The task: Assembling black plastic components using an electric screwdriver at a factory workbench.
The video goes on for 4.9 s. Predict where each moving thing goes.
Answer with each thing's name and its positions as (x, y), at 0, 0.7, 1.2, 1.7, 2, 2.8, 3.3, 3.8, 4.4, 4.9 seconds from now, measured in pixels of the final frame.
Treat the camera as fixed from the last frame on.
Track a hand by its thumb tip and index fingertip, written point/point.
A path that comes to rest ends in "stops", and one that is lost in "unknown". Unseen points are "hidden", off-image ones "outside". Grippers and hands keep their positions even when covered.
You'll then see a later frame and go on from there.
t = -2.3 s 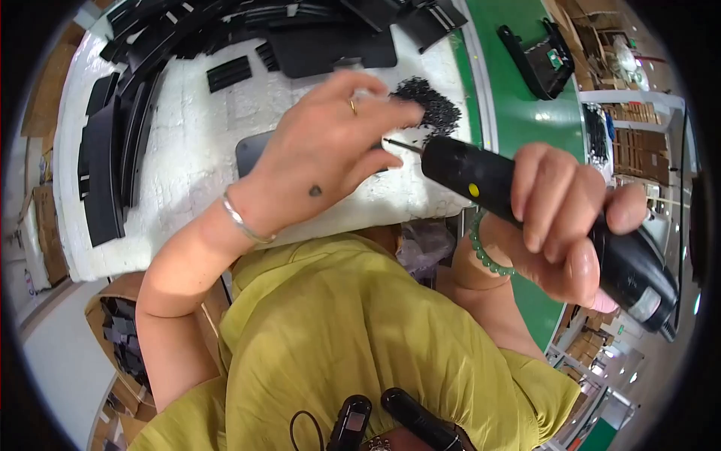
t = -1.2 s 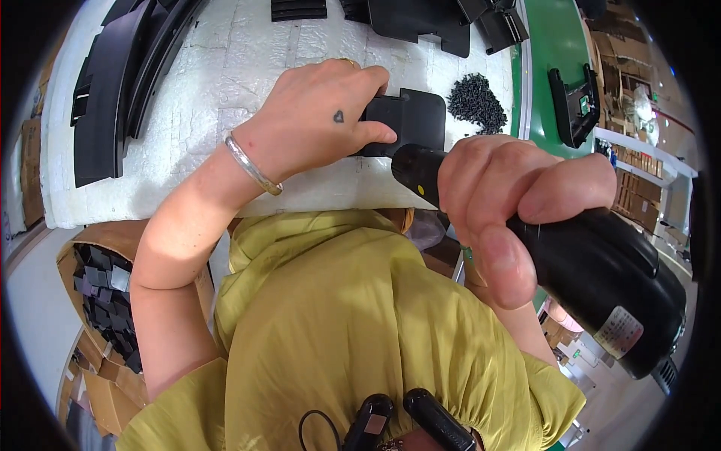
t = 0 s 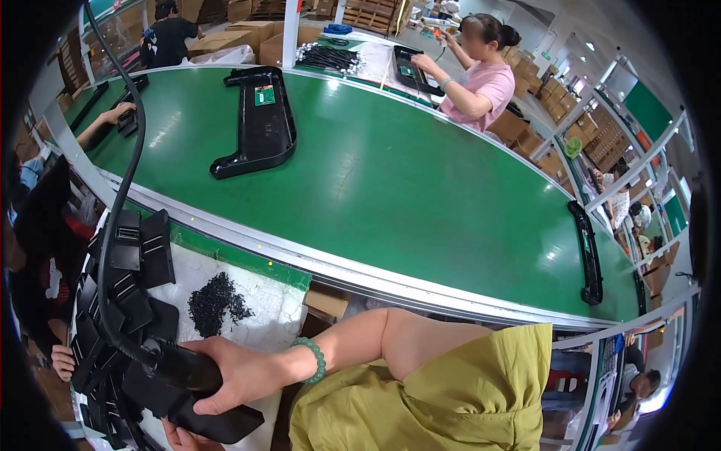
black electric screwdriver: (180, 366) (168, 345) (183, 351) (188, 312) (222, 284) (218, 281) (209, 266) (210, 276) (213, 291) (217, 327)
black plastic hinged panel: (191, 404) (170, 396) hidden outside stops
black plastic hinged panel: (160, 342) (160, 342) (160, 342) (160, 342) (160, 342) (194, 408) (220, 404) stops
left hand: (175, 430)/(176, 407) outside unknown
right hand: (204, 414)/(170, 369) (186, 408)/(166, 367) (166, 351)/(139, 322) (174, 308)/(147, 277) (207, 276)/(182, 241) (203, 277)/(181, 250) (189, 268)/(177, 246) (190, 273)/(176, 244) (195, 275)/(170, 250) (206, 303)/(166, 275)

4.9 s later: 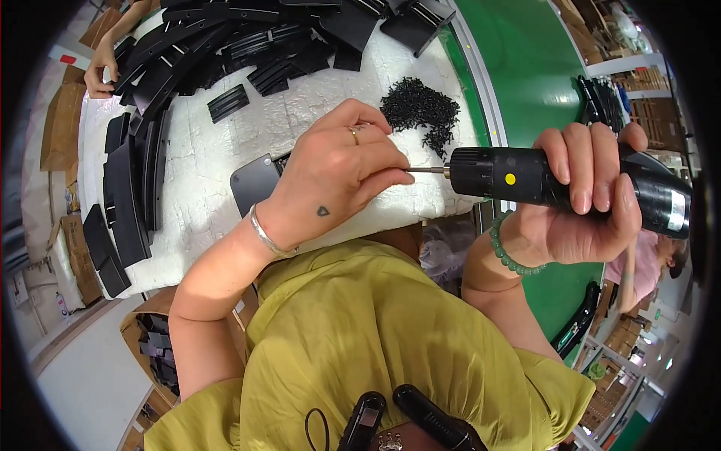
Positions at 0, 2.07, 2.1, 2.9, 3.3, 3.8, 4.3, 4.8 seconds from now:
black electric screwdriver: (566, 183) (503, 176) (503, 176) (387, 142) (325, 141) (271, 146) (495, 83) (503, 101)
black plastic hinged panel: (282, 176) (282, 176) (282, 176) (302, 177) (304, 179) (300, 180) (299, 171) (308, 169)
small black cover plate: (228, 103) (294, 175) (294, 175) (304, 170) (307, 172) (309, 170) (288, 170) hidden
left hand: (401, 182)/(403, 162) (298, 172)/(303, 145) (298, 173)/(303, 146) (310, 183)/(294, 152) (322, 178)/(308, 146) (321, 177)/(307, 152) (301, 191)/(283, 142) (348, 149)/(346, 121)
right hand: (625, 191)/(639, 141) (570, 197)/(595, 132) (570, 197)/(595, 132) (451, 179)/(455, 48) (344, 145)/(308, 26) (261, 151)/(258, 93) (519, 54)/(501, 11) (494, 77)/(506, 51)

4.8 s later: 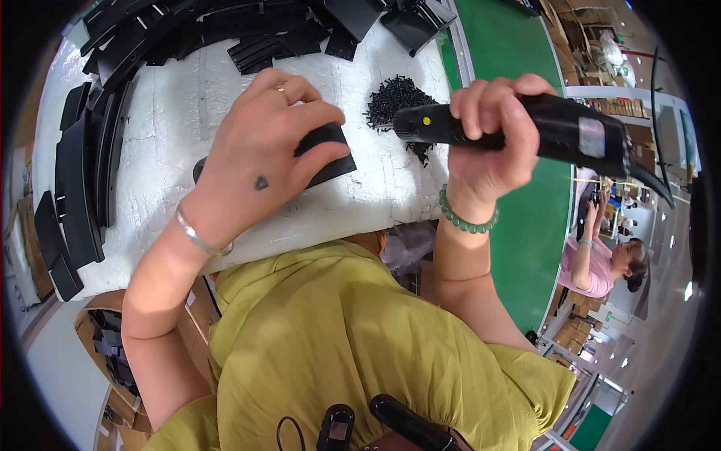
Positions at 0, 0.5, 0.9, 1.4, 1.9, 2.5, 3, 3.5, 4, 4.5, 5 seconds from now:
black electric screwdriver: (513, 126) (548, 166) (551, 180) (524, 207) (364, 246) (302, 263) (478, 163) (492, 188) (379, 146) (416, 116) (457, 153)
black plastic hinged panel: (287, 167) (247, 169) (247, 169) (247, 169) (266, 172) (263, 176) (238, 88) (331, 238) (26, 277) (67, 347) hidden
small black cover plate: hidden hidden hidden hidden (281, 163) (282, 166) (261, 102) (70, 213) (25, 276) (76, 346) hidden
left hand: (332, 148)/(335, 117) (383, 132)/(387, 123) (378, 137)/(381, 130) (333, 154)/(362, 105) (283, 168)/(269, 135) (285, 168)/(268, 142) (250, 121)/(233, 71) (142, 201)/(216, 194) (48, 306)/(46, 293) (82, 358)/(82, 350) (60, 105)/(65, 83)
right hand: (510, 102)/(526, 79) (587, 174)/(609, 135) (596, 211)/(618, 168) (581, 264)/(619, 207) (392, 287)/(428, 203) (278, 314)/(321, 265) (478, 174)/(508, 45) (426, 248)/(440, 126) (349, 145)/(338, 59) (412, 79)/(388, 29) (426, 160)/(416, 96)

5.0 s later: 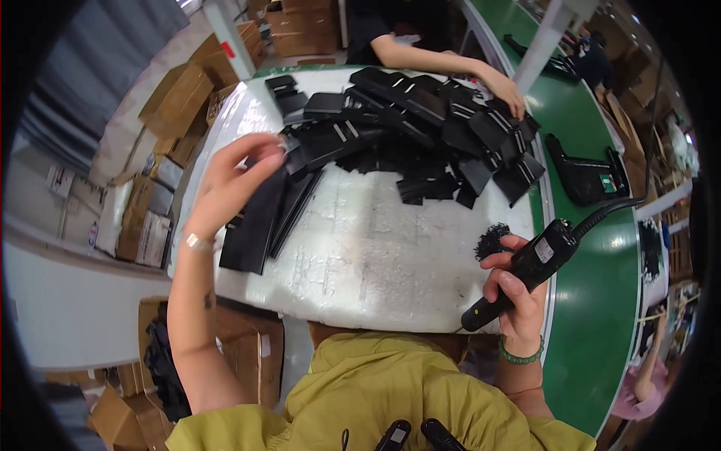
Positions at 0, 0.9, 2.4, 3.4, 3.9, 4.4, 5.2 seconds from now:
black electric screwdriver: (524, 274) (574, 271) (573, 284) (563, 290) (545, 294) stops
black plastic hinged panel: (332, 142) (426, 261) (425, 288) stops
small black cover plate: hidden hidden hidden (404, 213) (418, 284) (424, 277) (427, 286)
left hand: (279, 158)/(280, 144) (407, 289)/(428, 235) (485, 266)/(485, 259) (408, 211)/(412, 194) (412, 282)/(428, 263) (411, 280)/(428, 257) (418, 293)/(432, 272)
right hand: (505, 276)/(506, 239) (585, 261)/(593, 232) (590, 296)/(620, 251) (581, 293)/(602, 250) (574, 303)/(590, 267) (576, 304)/(591, 269) (581, 298)/(595, 267)

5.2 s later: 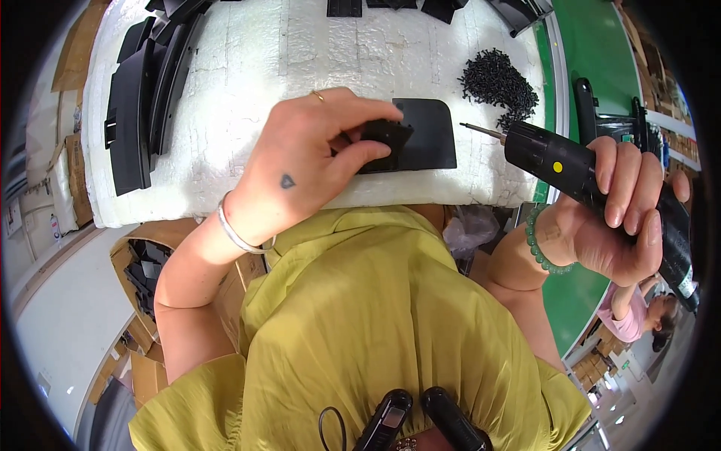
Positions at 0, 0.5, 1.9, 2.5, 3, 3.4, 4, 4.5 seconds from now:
black electric screwdriver: (603, 192) (601, 190) (561, 143) (499, 67) (632, 125) (608, 115) (649, 190) (639, 227)
black plastic hinged panel: (383, 140) (383, 140) (372, 118) (371, 121) (371, 126) stops
small black cover plate: (385, 138) (380, 136) (383, 113) (386, 112) (363, 122) hidden hidden hidden
left hand: (372, 149)/(393, 115) (377, 148)/(383, 113) (385, 117)/(385, 73) (384, 118)/(390, 69) (358, 129)/(370, 83) (410, 115)/(418, 77) (485, 107)/(487, 92) (460, 130)/(482, 117)
right hand: (650, 228)/(677, 190) (649, 228)/(677, 190) (561, 171)/(626, 40) (444, 48)/outside (631, 104)/(646, 71) (595, 86)/(611, 66) unknown

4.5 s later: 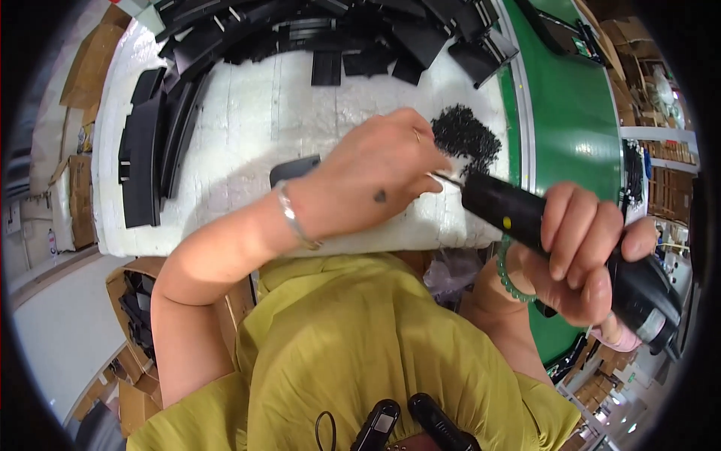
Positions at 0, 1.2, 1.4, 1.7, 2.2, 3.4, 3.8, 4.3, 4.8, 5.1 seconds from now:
black electric screwdriver: (572, 248) (399, 260) (393, 269) (384, 262) (500, 188) (506, 180) (595, 256) (570, 168) (590, 233) (586, 270)
black plastic hinged panel: (321, 180) (333, 188) (333, 189) (329, 185) (371, 166) (102, 211) hidden hidden hidden hidden
black plastic hinged panel: hidden hidden hidden hidden hidden hidden outside (353, 203) (360, 201) (360, 201)
small black cover plate: hidden (352, 183) (356, 185) (353, 178) (400, 182) hidden hidden hidden hidden hidden
left hand: (423, 184)/(442, 171) (351, 187)/(338, 158) (355, 189)/(345, 157) (354, 180)/(346, 151) (394, 227)/(398, 143) (117, 98)/(101, 74) outside (326, 239)/(335, 173) (425, 185)/(447, 167) (437, 195)/(440, 186)
right hand: (594, 287)/(632, 248) (378, 284)/(432, 245) (365, 292)/(418, 257) (342, 268)/(399, 220) (418, 212)/(458, 135) (485, 180)/(475, 121) (605, 251)/(612, 188) (562, 142)/(572, 113) (605, 237)/(636, 176) (603, 311)/(647, 267)

